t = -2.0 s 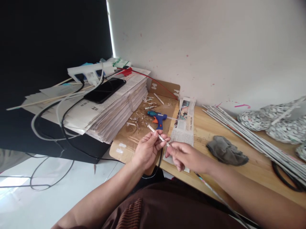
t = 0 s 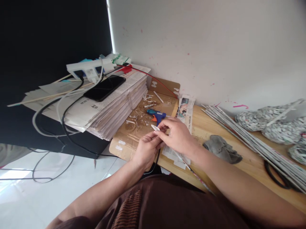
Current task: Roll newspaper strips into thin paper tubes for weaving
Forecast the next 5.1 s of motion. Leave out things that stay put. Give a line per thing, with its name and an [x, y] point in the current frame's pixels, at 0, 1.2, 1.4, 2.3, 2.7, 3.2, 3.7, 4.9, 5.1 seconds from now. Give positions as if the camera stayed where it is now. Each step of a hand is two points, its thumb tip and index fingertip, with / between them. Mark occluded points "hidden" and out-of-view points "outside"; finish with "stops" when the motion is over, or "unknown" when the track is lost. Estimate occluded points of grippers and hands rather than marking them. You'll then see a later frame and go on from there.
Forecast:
thin rolled newspaper tube: [184, 162] [174, 157] [174, 157] [180, 152] stops
blue hot glue gun: [158, 115] [159, 113] [162, 111] [186, 119] [184, 120] [183, 121] [183, 122] [189, 122] [189, 122]
left hand: [165, 134]/[165, 132] [151, 131]/[147, 130] [151, 130]/[148, 130] [161, 124]/[159, 123] [160, 125]/[157, 124] [160, 124]/[157, 122] stops
right hand: [157, 131]/[159, 131] [161, 121]/[163, 124] [165, 122]/[164, 121] [181, 130]/[181, 136] [181, 133]/[185, 139] [180, 133]/[185, 141] [181, 134]/[181, 138] [185, 132]/[185, 133] [185, 134]/[185, 135]

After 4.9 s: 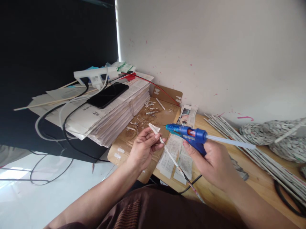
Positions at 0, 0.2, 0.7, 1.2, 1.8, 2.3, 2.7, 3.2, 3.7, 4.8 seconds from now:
thin rolled newspaper tube: [178, 167] [178, 167] [178, 166] [177, 165] [178, 165] [178, 166] [178, 166] [175, 168] [169, 181] outside
blue hot glue gun: [190, 135] [191, 136] [187, 138] [190, 137] [185, 140] [183, 143] [183, 143] [187, 124] [157, 123] [154, 127]
left hand: [160, 135]/[156, 130] [160, 135]/[156, 130] [160, 136]/[156, 130] [159, 134]/[157, 132] [159, 134]/[159, 130] [160, 134]/[158, 130] [159, 134]/[158, 130] [156, 136]/[153, 132] [149, 144]/[146, 142] [165, 182]/[163, 177]
right hand: [186, 146]/[186, 146] [186, 148]/[186, 148] [184, 149]/[183, 146] [185, 149]/[185, 148] [182, 151]/[180, 145] [184, 152]/[186, 151] [183, 152]/[186, 153] [185, 132]/[183, 141] [155, 127]/[160, 134] [172, 205]/[171, 206]

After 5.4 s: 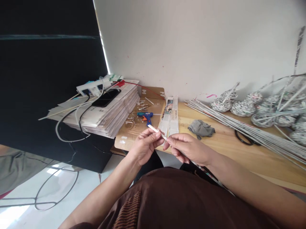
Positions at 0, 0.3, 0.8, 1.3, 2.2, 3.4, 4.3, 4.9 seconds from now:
thin rolled newspaper tube: [188, 160] [190, 159] [192, 163] [189, 154] [189, 153] [186, 155] [183, 150] [182, 151]
left hand: [160, 133]/[159, 132] [162, 135]/[162, 132] [161, 133]/[162, 131] [161, 131]/[165, 132] [171, 140]/[168, 134] [159, 130]/[160, 130] [176, 141]/[176, 141] [181, 147]/[177, 143]
right hand: [167, 139]/[165, 149] [168, 139]/[171, 151] [171, 141]/[172, 154] [174, 146]/[175, 150] [181, 150]/[183, 157] [187, 152]/[186, 166] [187, 157]/[189, 161] [188, 156]/[188, 164]

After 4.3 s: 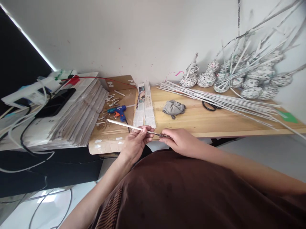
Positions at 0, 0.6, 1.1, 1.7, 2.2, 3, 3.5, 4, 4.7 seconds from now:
left hand: [147, 129]/[149, 128] [153, 133]/[150, 130] [148, 131]/[149, 130] [151, 134]/[150, 131] [153, 134]/[152, 132] [155, 135]/[155, 135] [154, 136]/[154, 134] [155, 136]/[155, 137] [155, 138]/[154, 137]

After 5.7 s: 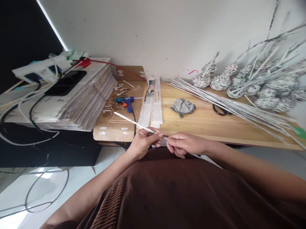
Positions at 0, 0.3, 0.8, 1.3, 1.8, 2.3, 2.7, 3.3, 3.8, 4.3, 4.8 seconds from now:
thin rolled newspaper tube: [165, 137] [166, 137] [167, 137] [170, 140] [170, 138] [173, 143] [175, 143] [176, 143] [179, 146] stops
right hand: [166, 139]/[171, 152] [166, 135]/[172, 146] [166, 136]/[170, 149] [164, 137]/[166, 148] [164, 140]/[167, 142] [165, 135]/[170, 148] [165, 136]/[170, 149] [164, 141]/[168, 143] [165, 135]/[169, 146] [165, 137]/[169, 149] [163, 142]/[167, 144]

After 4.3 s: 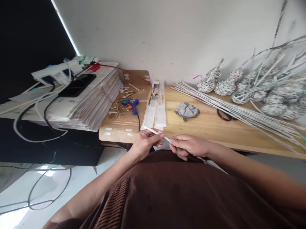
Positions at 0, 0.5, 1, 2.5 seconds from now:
thin rolled newspaper tube: [184, 149] [185, 150] [191, 154] [196, 156]

